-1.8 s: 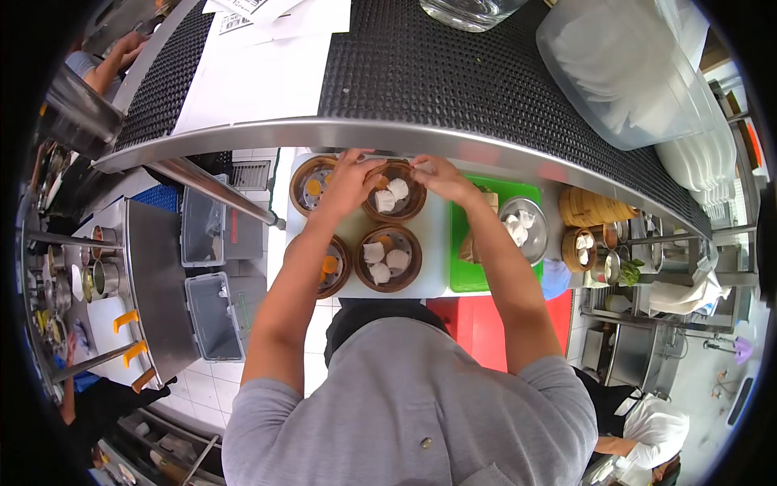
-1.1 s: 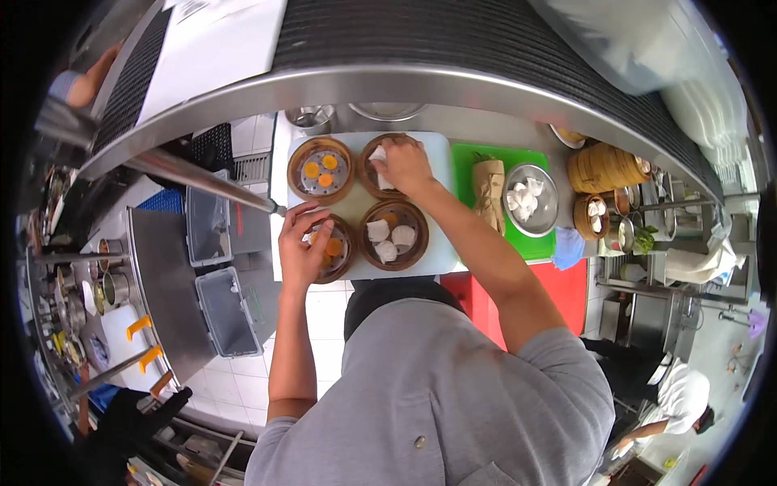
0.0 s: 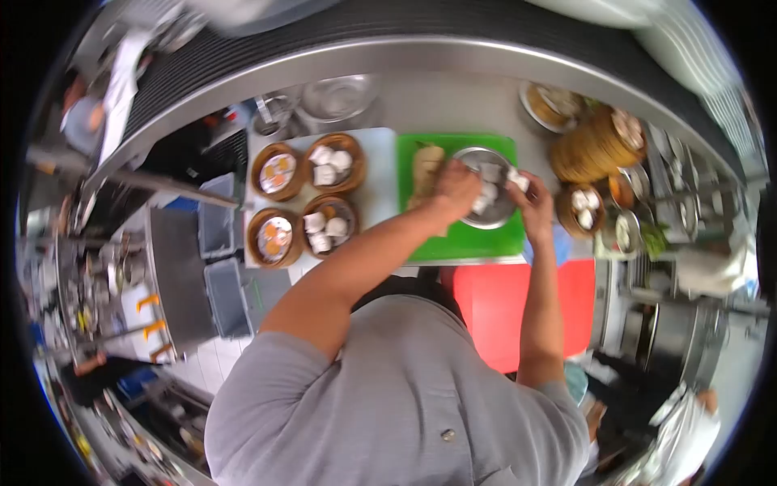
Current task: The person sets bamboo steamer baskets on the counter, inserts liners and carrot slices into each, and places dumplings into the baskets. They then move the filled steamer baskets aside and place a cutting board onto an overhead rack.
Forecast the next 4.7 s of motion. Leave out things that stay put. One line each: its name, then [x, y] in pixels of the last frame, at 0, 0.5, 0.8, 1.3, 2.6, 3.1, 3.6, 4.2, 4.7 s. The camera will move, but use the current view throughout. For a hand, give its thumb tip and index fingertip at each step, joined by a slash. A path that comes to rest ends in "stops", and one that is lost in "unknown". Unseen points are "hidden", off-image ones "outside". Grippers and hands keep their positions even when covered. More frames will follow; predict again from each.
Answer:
bamboo steamer basket: [328, 226] [328, 226] [328, 226] [328, 226] [328, 226] [328, 226] [328, 226] [334, 228] [327, 207]
bamboo steamer basket: [274, 237] [274, 237] [274, 237] [274, 237] [274, 237] [274, 237] [274, 237] [275, 238] [242, 237]
white dumpling: [518, 180] [528, 164] [524, 164] [391, 161] [279, 232] [279, 232] [279, 232] [279, 232] [252, 234]
white dumpling: hidden hidden [497, 164] [337, 221] [265, 252] [270, 253] [270, 253] [270, 253] [238, 255]
white dumpling: hidden hidden hidden hidden hidden [450, 171] [266, 232] [269, 231] [239, 230]
left hand: [466, 190]/[466, 183] [477, 190]/[478, 186] [484, 194]/[488, 184] [312, 231]/[309, 209] [267, 247]/[253, 235] [244, 265]/[231, 258] [250, 252]/[242, 245] [255, 251]/[251, 240] [219, 248]/[220, 236]
right hand: [509, 185]/[516, 174] [519, 165]/[527, 161] [516, 163]/[525, 160] [387, 170]/[391, 149] [480, 199]/[473, 177] [444, 187]/[445, 165] [264, 240]/[264, 221] [354, 220]/[367, 213] [349, 196]/[359, 198]

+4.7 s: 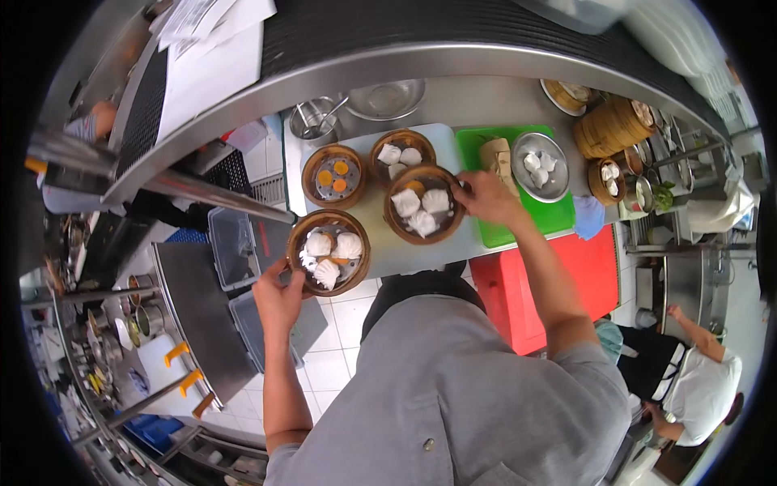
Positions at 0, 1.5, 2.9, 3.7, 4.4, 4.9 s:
bamboo steamer basket: [402, 157] [409, 186] [617, 194] [612, 189] [613, 177] [613, 177]
bamboo steamer basket: [424, 204] [409, 176] [630, 189] [625, 184] [625, 174] [625, 174]
bamboo steamer basket: [328, 252] [400, 152] [640, 172] [636, 169] [643, 168] [643, 168]
white dumpling: [347, 245] [421, 138] [650, 179] [646, 176] [653, 173] hidden
white dumpling: [325, 273] [390, 162] [632, 170] [627, 166] [637, 167] hidden
white dumpling: [318, 244] [390, 139] [639, 161] [635, 156] [642, 157] hidden
bunch of three white dumplings: [539, 166] [539, 166] [539, 166] [539, 166] [537, 157] [507, 178]
left hand: [297, 270]/[290, 257] [357, 170]/[365, 180] [637, 161]/[618, 160] [594, 235]/[597, 231] [514, 191]/[516, 183] [516, 186]/[501, 167]
right hand: [454, 190]/[458, 191] [447, 121]/[434, 143] [656, 188]/[640, 181] [611, 194]/[637, 192] [531, 175]/[534, 164] [523, 164]/[510, 167]

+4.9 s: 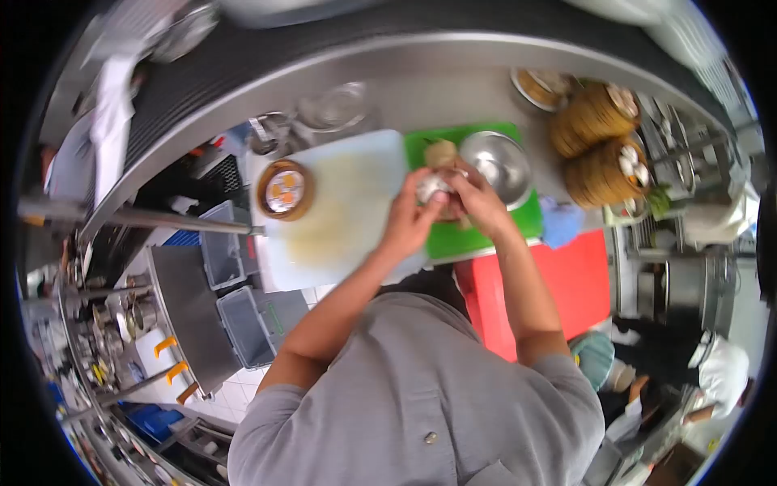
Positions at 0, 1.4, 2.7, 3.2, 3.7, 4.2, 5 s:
bamboo steamer basket: [285, 190] [285, 190] [285, 190] [285, 190] [284, 194] [417, 180] [640, 159]
bunch of three white dumplings: [433, 187] [279, 186] [269, 194] [270, 192] [275, 196] [421, 179] [648, 159]
left hand: [439, 195]/[427, 174] [269, 188]/[268, 181] [277, 243]/[262, 225] [281, 233]/[267, 211] [281, 226]/[270, 219] [395, 229]/[389, 205] [640, 182]/[638, 165]
right hand: [445, 171]/[438, 174] [281, 187]/[290, 177] [278, 208]/[279, 193] [279, 211]/[285, 204] [323, 220]/[323, 206] [510, 227]/[524, 205] [621, 288]/[625, 282]

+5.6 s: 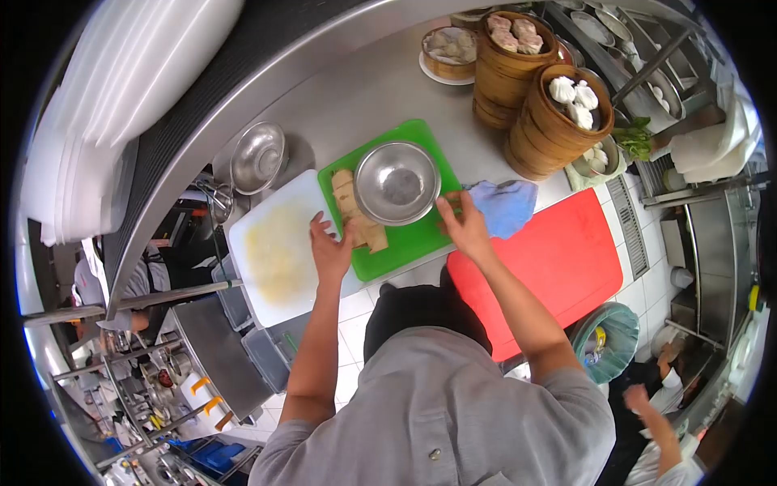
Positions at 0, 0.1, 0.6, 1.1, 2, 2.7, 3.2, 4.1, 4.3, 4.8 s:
steel mixing bowl: [397, 182] [397, 183] [485, 232] hidden hidden hidden hidden hidden hidden hidden
green-lidded flat plastic container: [393, 200] [393, 200] [393, 200] [393, 200] [393, 200] [402, 204] [405, 244] outside outside [571, 478]
brown paper package: [357, 211] [357, 211] [352, 226] [352, 225] [354, 224] [292, 255] stops
left hand: [354, 224]/[321, 215] [368, 226]/[338, 215] [353, 255]/[335, 237] [363, 252]/[331, 230] [363, 237]/[333, 220] [293, 271]/[266, 252] [305, 269]/[325, 256] [491, 432]/[489, 416] [469, 404]/[462, 390] [559, 430]/[557, 419]
right hand: [438, 204]/[446, 200] [430, 191]/[438, 191] [524, 240]/[527, 239] unknown

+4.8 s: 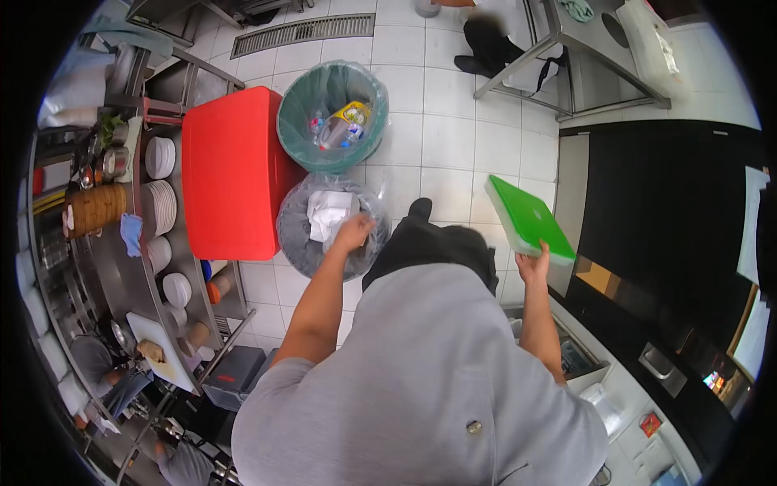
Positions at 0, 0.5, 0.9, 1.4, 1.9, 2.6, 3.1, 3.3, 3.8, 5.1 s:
green-lidded flat plastic container: [531, 220] [427, 17] outside outside hidden hidden hidden hidden hidden hidden
left hand: [373, 222]/[367, 216] [358, 174]/[354, 182] [336, 35]/[341, 43] outside [133, 7]/[141, 1] unknown
right hand: [540, 240]/[532, 238] [469, 36]/[461, 37] outside outside unknown

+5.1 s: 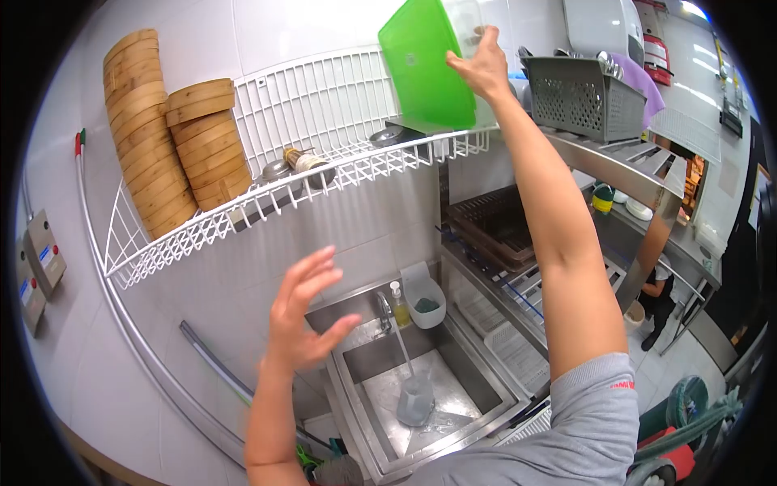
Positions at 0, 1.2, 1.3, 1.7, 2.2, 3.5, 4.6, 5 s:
green-lidded flat plastic container: [437, 63] [445, 69] [445, 70] [456, 75] [456, 75] hidden hidden hidden
left hand: [360, 317]/[338, 272] [347, 422]/[339, 408] [344, 429]/[338, 416] [425, 443]/[426, 432] [611, 419]/[613, 413] [675, 320]/[671, 320] unknown
right hand: [447, 51]/[481, 31] [485, 46]/[490, 53] [490, 55]/[501, 60] [448, 411]/[443, 402] [569, 444]/[568, 444] [658, 407]/[653, 411] [704, 393]/[699, 396] unknown

